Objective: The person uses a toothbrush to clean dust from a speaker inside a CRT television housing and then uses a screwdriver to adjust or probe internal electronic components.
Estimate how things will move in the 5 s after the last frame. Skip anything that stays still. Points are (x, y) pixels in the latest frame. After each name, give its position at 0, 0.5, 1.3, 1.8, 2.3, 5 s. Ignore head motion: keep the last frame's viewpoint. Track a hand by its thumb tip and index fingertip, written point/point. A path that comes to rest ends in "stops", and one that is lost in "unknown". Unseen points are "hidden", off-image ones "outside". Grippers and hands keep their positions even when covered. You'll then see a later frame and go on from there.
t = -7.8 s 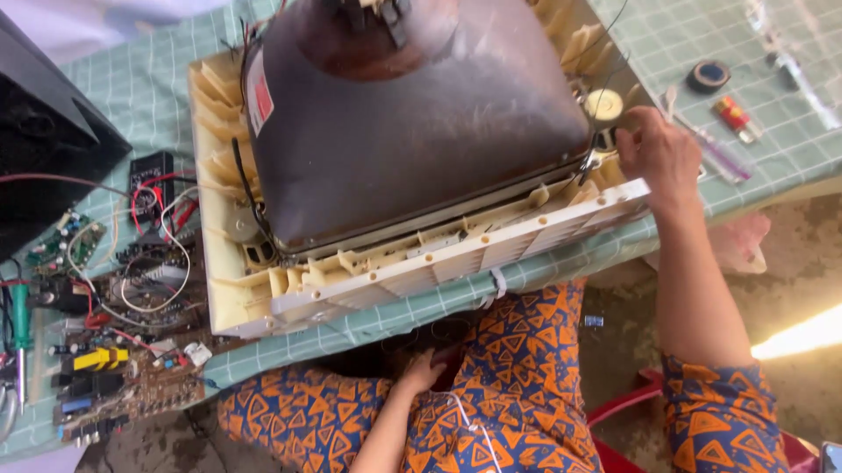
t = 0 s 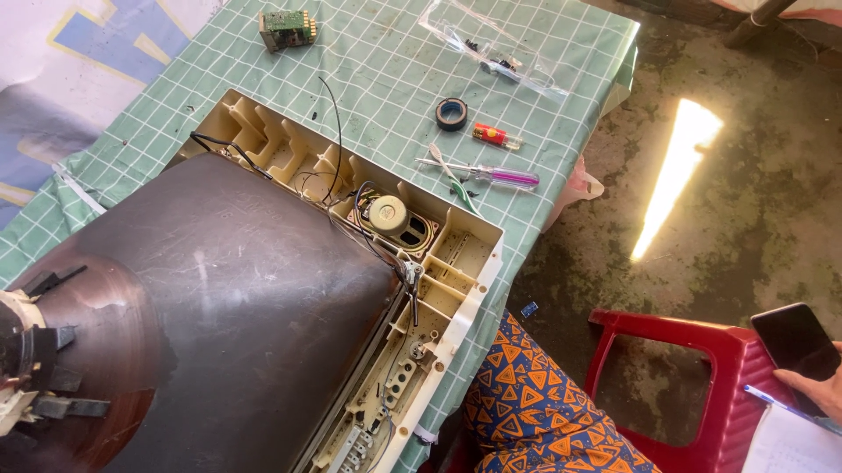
black smartphone: (799, 347) (800, 350) (801, 354) (803, 358) (793, 358) (829, 443)

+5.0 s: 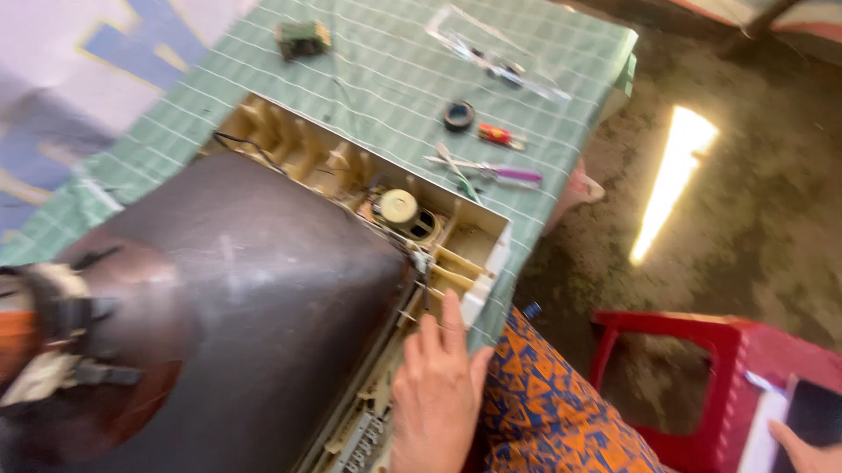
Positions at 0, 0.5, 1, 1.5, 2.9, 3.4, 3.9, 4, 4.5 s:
right hand: (771, 422)/(809, 431) (771, 431)/outside (775, 431)/outside (776, 433)/outside (826, 432)/(841, 458) (806, 429)/(833, 448) (799, 431)/(837, 450) stops

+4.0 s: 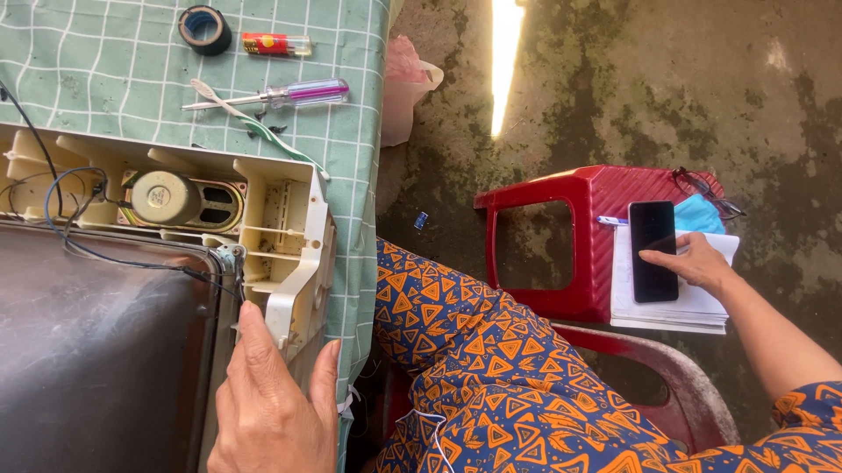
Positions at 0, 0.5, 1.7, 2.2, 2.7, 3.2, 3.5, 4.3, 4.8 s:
left hand: (339, 334)/(244, 306) (339, 335)/(243, 307) (337, 335)/(243, 305) (335, 337)/(242, 307) (335, 338)/(237, 311) (333, 329)/(241, 315) (335, 328)/(245, 314) (329, 331)/(235, 324) (327, 334)/(251, 333)
right hand: (642, 251)/(667, 251) (644, 251)/(669, 250) (674, 240)/(671, 248) (679, 243)/(672, 251) (520, 133)/(521, 131) (277, 121)/(282, 121) (255, 137)/(257, 137) (285, 124)/(276, 117) (366, 204)/(356, 195)

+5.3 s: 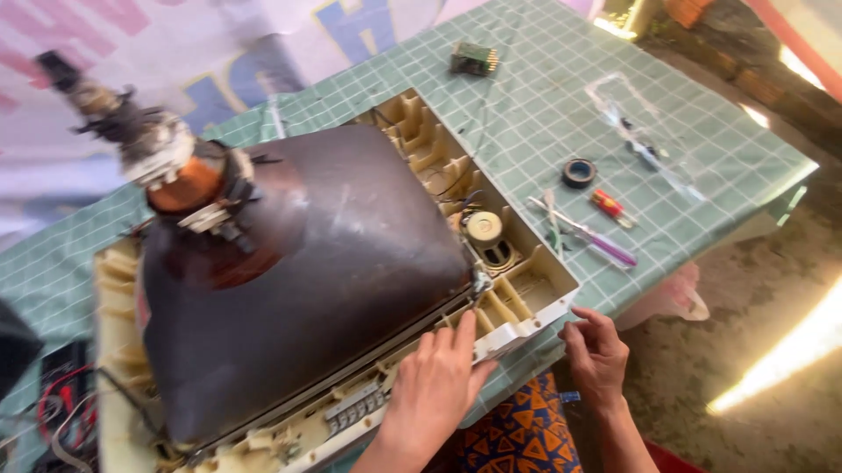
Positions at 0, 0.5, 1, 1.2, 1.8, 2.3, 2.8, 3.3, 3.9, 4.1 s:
left hand: (493, 369)/(466, 311) (469, 388)/(461, 330) (495, 354)/(505, 312) (502, 346)/(507, 312) (496, 338)/(503, 311) (495, 343)/(504, 312) (502, 346)/(504, 313) (491, 345)/(505, 315) (488, 347)/(506, 315) (485, 347)/(506, 314)
right hand: (571, 326)/(576, 311) (605, 259)/(604, 250) (560, 252)/(565, 244) (560, 249)/(565, 249) (517, 238)/(514, 234) (504, 248)/(510, 254) (507, 246)/(519, 253) (521, 242)/(530, 253) (515, 250)/(526, 253) (512, 252)/(527, 252)

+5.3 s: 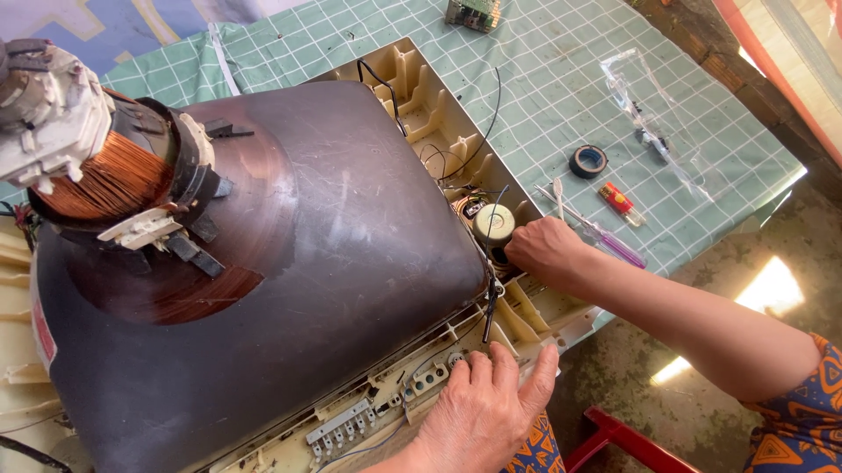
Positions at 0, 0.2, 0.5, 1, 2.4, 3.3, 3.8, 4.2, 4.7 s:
purple-handled screwdriver: (597, 233) (597, 233) (597, 233) hidden (698, 161) (598, 242) (601, 239) stops
right hand: (524, 247)/(544, 261) (522, 248)/(545, 261) (523, 247)/(543, 260) (564, 211)/(569, 217) (722, 157)/(749, 159) (604, 220)/(619, 222) (607, 217)/(624, 220) stops

